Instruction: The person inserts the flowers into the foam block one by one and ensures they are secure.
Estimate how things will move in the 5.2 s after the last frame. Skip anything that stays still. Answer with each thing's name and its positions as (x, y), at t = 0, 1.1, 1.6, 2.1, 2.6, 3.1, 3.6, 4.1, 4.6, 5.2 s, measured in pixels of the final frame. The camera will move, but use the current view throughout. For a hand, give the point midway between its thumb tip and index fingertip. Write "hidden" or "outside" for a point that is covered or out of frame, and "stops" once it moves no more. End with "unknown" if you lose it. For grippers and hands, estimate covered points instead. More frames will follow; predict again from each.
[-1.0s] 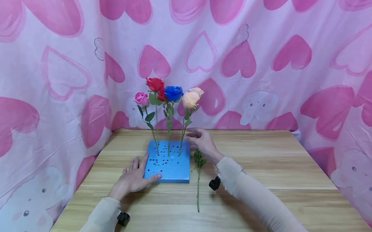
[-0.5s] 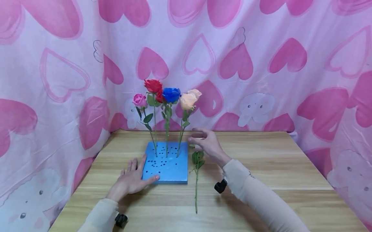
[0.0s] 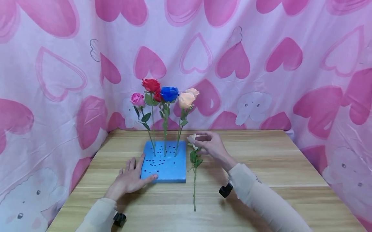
white artificial rose: (195, 168) (196, 167) (197, 166) (198, 164) (201, 164) (203, 162) (208, 151) (213, 140) (213, 125) (198, 120)
right hand: (194, 138) (198, 157) (198, 159) (199, 162) (199, 162) (203, 159) (207, 149) (213, 140) (211, 128) (194, 126)

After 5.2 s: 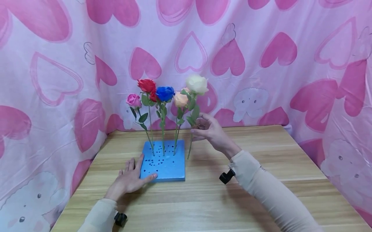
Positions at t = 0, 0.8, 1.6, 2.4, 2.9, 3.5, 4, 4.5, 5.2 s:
white artificial rose: (193, 118) (162, 125) (149, 127) (147, 126) (149, 126) (150, 127) stops
right hand: (190, 125) (161, 137) (149, 137) (146, 137) (148, 140) (149, 144) (149, 148) (148, 151) (152, 150)

